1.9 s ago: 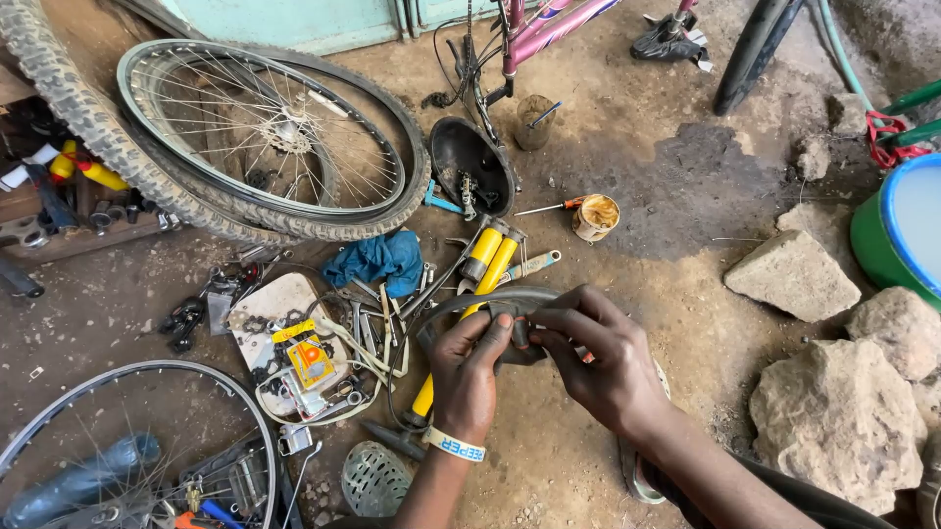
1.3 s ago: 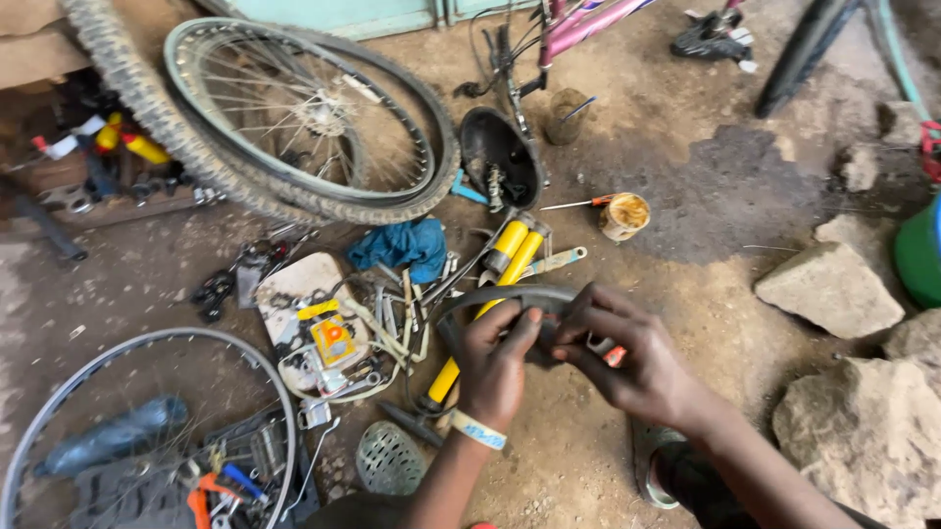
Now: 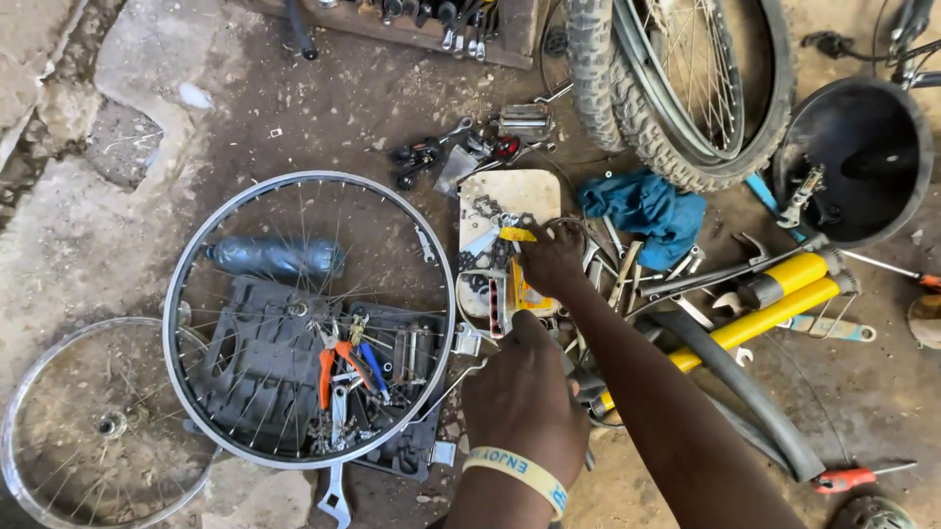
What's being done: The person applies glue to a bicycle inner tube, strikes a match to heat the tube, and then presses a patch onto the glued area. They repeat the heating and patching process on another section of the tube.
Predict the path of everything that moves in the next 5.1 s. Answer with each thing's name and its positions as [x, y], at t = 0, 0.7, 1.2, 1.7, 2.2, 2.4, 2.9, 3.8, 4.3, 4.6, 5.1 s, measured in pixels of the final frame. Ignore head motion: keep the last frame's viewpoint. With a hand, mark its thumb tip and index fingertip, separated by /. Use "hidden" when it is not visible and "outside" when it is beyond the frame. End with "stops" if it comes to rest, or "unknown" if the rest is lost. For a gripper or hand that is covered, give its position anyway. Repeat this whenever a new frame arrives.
black rubber inner tube: [706, 360] [803, 404] outside outside outside outside outside outside outside outside outside
small yellow glue tube: [518, 234] outside outside outside outside outside outside outside outside outside outside
small white glue cap: hidden [844, 304] outside hidden hidden hidden outside outside outside outside outside
left hand: [560, 404]/[537, 343] [764, 327]/[767, 350] outside outside outside outside outside outside outside outside outside
right hand: [516, 254]/[519, 245] [870, 395]/[860, 354] outside outside outside outside outside outside outside outside outside

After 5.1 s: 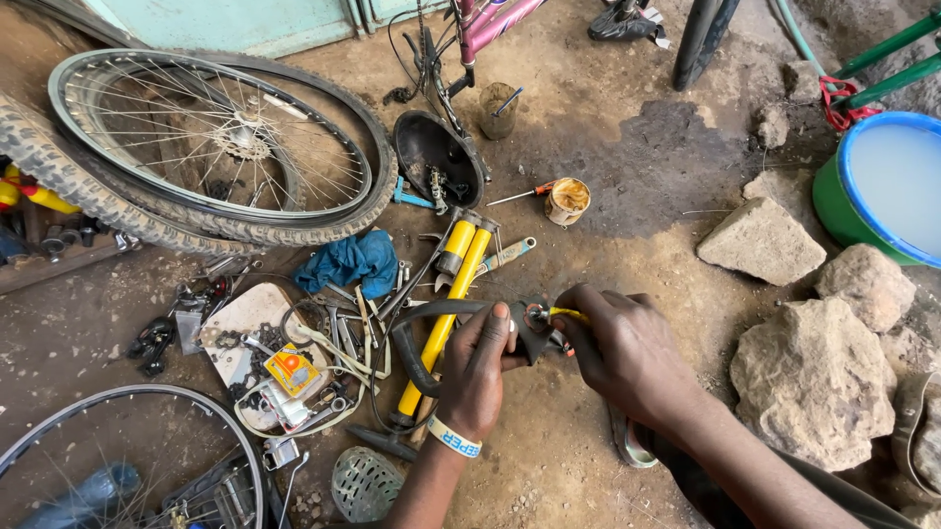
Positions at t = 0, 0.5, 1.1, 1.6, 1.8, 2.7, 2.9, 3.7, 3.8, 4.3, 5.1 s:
black rubber inner tube: [522, 323] [526, 323] [515, 322] [516, 324] [514, 323] [502, 315] [497, 326] [494, 329] [496, 330] [482, 321] [498, 337]
small yellow glue tube: [566, 313] [591, 307] [554, 314] [564, 307] [562, 313] [581, 340] [569, 356] [546, 368] [552, 372] [547, 374] [541, 387]
small white glue cap: [513, 329] [512, 323] [499, 315] [495, 314] [492, 312] [485, 330] [483, 336] [467, 319] [464, 319] [441, 309] [476, 325]
left hand: [498, 308]/[507, 349] [500, 304]/[510, 348] [485, 295]/[496, 338] [483, 293]/[493, 335] [479, 291]/[488, 334] [482, 329]/[485, 369] [464, 317]/[479, 362] [446, 302]/[464, 344] [444, 302]/[463, 348] [422, 292]/[447, 328] [460, 308]/[472, 352]
right hand: [557, 323]/[565, 317] [578, 319]/[573, 311] [567, 344]/[567, 303] [566, 322]/[567, 306] [566, 322]/[564, 309] [538, 356]/[515, 278] [539, 365]/[503, 297] [504, 393]/[490, 295] [505, 393]/[490, 310] [504, 396]/[493, 297] [488, 406]/[479, 307]

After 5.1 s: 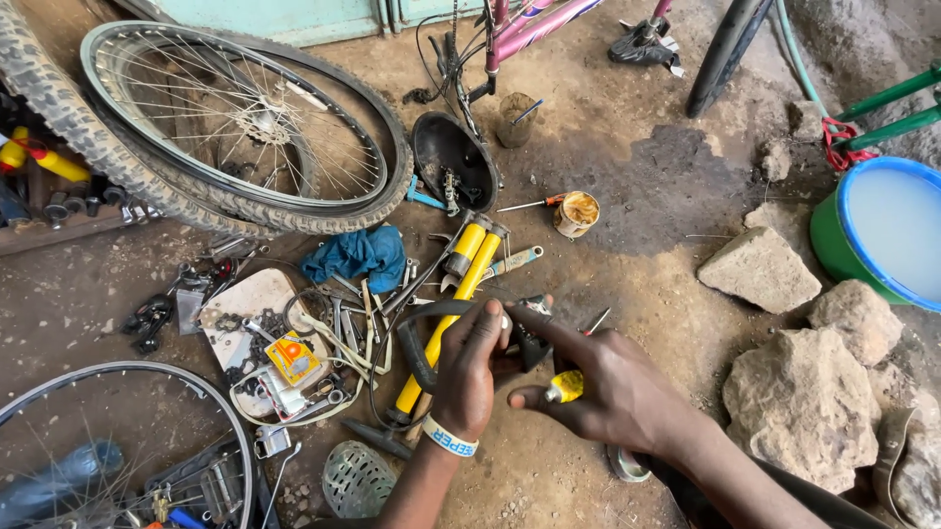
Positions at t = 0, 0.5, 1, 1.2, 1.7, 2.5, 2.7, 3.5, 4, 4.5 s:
black rubber inner tube: [525, 335] [514, 322] [509, 317] [509, 318] [524, 325] [519, 311] [525, 309] [515, 306] [505, 304] [503, 306]
small yellow glue tube: [566, 386] [568, 392] [564, 384] [558, 392] [558, 386] [576, 325] [591, 322] [572, 332] [568, 338] [565, 335]
small white glue cap: [504, 322] [477, 306] [479, 304] [475, 304] [509, 323] [515, 309] [520, 314] [521, 325] [517, 327] [515, 331]
left hand: [491, 304]/[497, 348] [461, 291]/[480, 328] [468, 294]/[482, 318] [463, 292]/[481, 313] [499, 307]/[501, 346] [513, 312]/[513, 311] [523, 318]/[524, 311] [528, 333]/[526, 321] [524, 335]/[520, 323] [519, 339]/[519, 325]
right hand: [513, 401]/[508, 305] [522, 408]/[520, 309] [516, 395]/[529, 292] [515, 398]/[519, 308] [510, 398]/[516, 304] [566, 327]/[575, 251] [566, 327]/[585, 248] [554, 343]/[568, 264] [543, 365]/[552, 287] [549, 335]/[557, 286]

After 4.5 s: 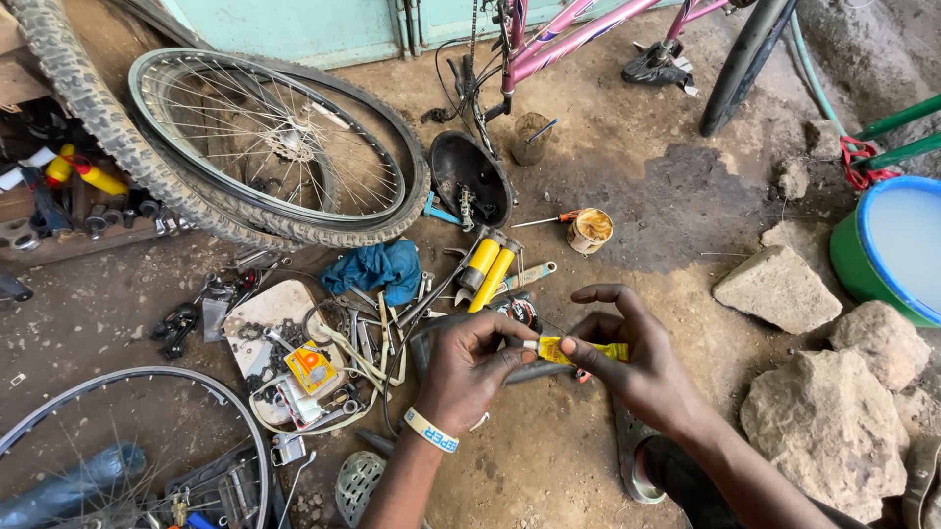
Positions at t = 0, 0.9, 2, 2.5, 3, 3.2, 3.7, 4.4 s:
black rubber inner tube: [519, 320] [474, 317] [454, 326] [326, 409] [276, 401] [261, 394] [320, 388] [585, 413]
small yellow glue tube: [579, 350] [538, 344] [508, 347] [395, 312] [299, 328] stops
small white glue cap: [531, 345] [484, 336] [479, 344] [350, 308] hidden hidden hidden hidden
yellow-orange matchbox: [310, 366] [310, 366] [310, 366] [310, 366] [310, 366] [299, 371] [383, 306] [671, 388]
left hand: [535, 352]/[535, 339] [493, 347]/[487, 330] [480, 368]/[478, 333] [301, 392]/[300, 412] [182, 396]/[254, 415] [165, 381]/[246, 395] [237, 343]/[315, 333] [575, 424]/[586, 337]
right hand: [564, 349]/[572, 302] [528, 335]/[535, 281] [501, 353]/[502, 302] [365, 316]/[368, 277] [293, 345]/[286, 310] [294, 369]/[287, 325] [372, 336]/[382, 263] [673, 457]/[735, 349]

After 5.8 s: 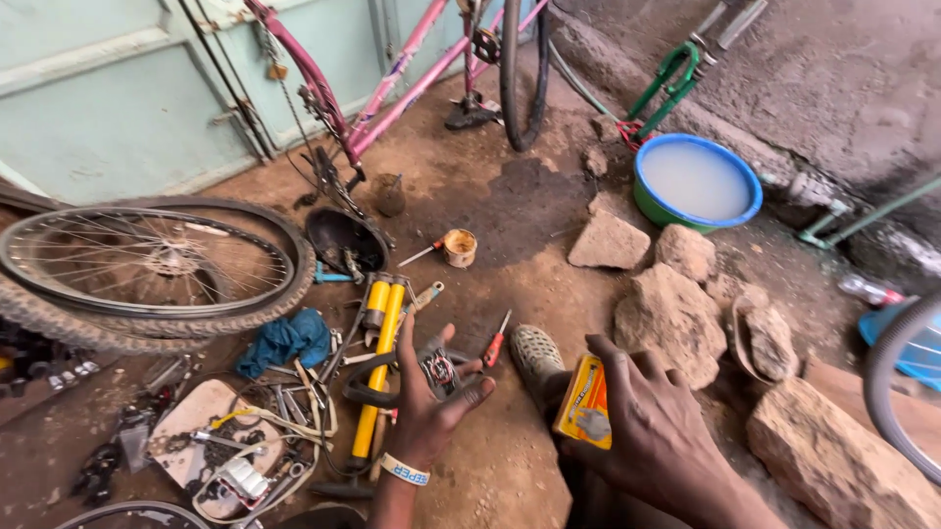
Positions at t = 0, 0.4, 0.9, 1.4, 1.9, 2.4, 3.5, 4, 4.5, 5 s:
black rubber inner tube: [438, 373] [453, 400] [448, 402] [472, 385] [482, 384] [473, 384] [469, 393] [483, 403] [488, 401] [461, 392]
yellow-orange matchbox: [587, 401] [583, 427] [575, 427] [565, 417] [570, 424] [562, 421] [572, 427] [562, 431] [576, 432] [582, 432]
wooden matchstick: hidden hidden hidden hidden hidden hidden [613, 398] [597, 374] [584, 356] [579, 346]
left hand: [488, 384]/[412, 313] [567, 478]/[489, 345] [527, 421]/[490, 338] [505, 405]/[484, 328] [513, 406]/[491, 335] [501, 403]/[478, 332] [500, 416]/[475, 337] [539, 454]/[495, 345] [564, 471]/[505, 348] [572, 500]/[496, 352]
right hand: [562, 450]/[594, 340] [593, 460]/[600, 372] [598, 446]/[601, 349] [608, 429]/[593, 347] [604, 445]/[593, 347] [617, 432]/[606, 371] [641, 409]/[616, 353] [604, 390]/[629, 345] [597, 375]/[608, 333] [590, 358]/[596, 325]

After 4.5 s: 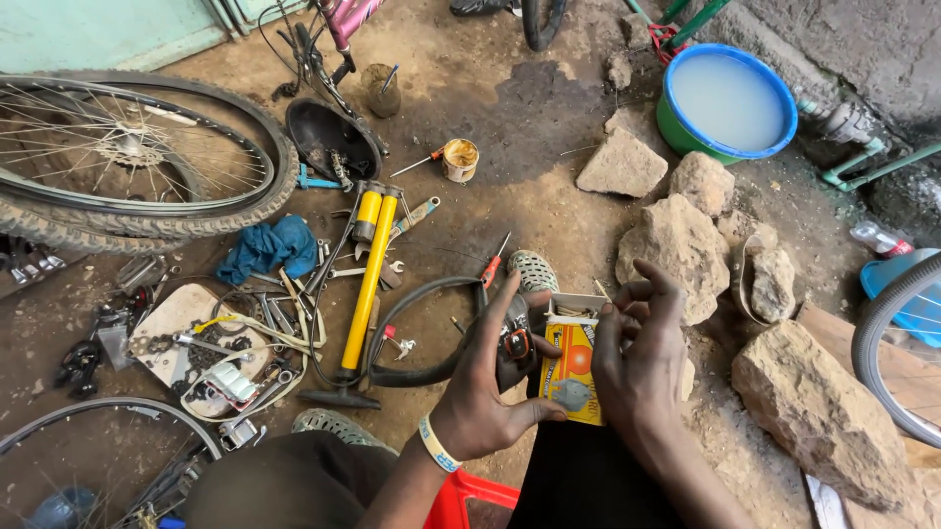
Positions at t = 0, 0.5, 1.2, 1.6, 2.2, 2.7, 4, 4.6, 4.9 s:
black rubber inner tube: [493, 335] [462, 323] [438, 302] [386, 302] [387, 304] [376, 300] [333, 290] [342, 284] [342, 279]
yellow-orange matchbox: [573, 364] [578, 363] [506, 316] [452, 310] [449, 315] [429, 303] [356, 236] [356, 236] hidden
wooden matchstick: [603, 291] [597, 280] [547, 303] [512, 320] [505, 307] hidden [446, 226] [340, 246] [339, 253]
left hand: [571, 414]/[517, 277] [577, 443]/[505, 282] [511, 374]/[405, 240] [461, 365]/[337, 233] [453, 363]/[347, 230] [429, 338]/[328, 235] [275, 254]/[269, 231] [272, 257]/[285, 223] [270, 258]/[286, 219]
right hand: [615, 313]/[635, 267] [607, 294]/[620, 257] [594, 313]/[607, 292] [530, 331]/[525, 271] [530, 312]/[530, 237] [533, 301]/[608, 305] [451, 221]/[473, 207] [345, 242]/[370, 183] [346, 248]/[367, 187]

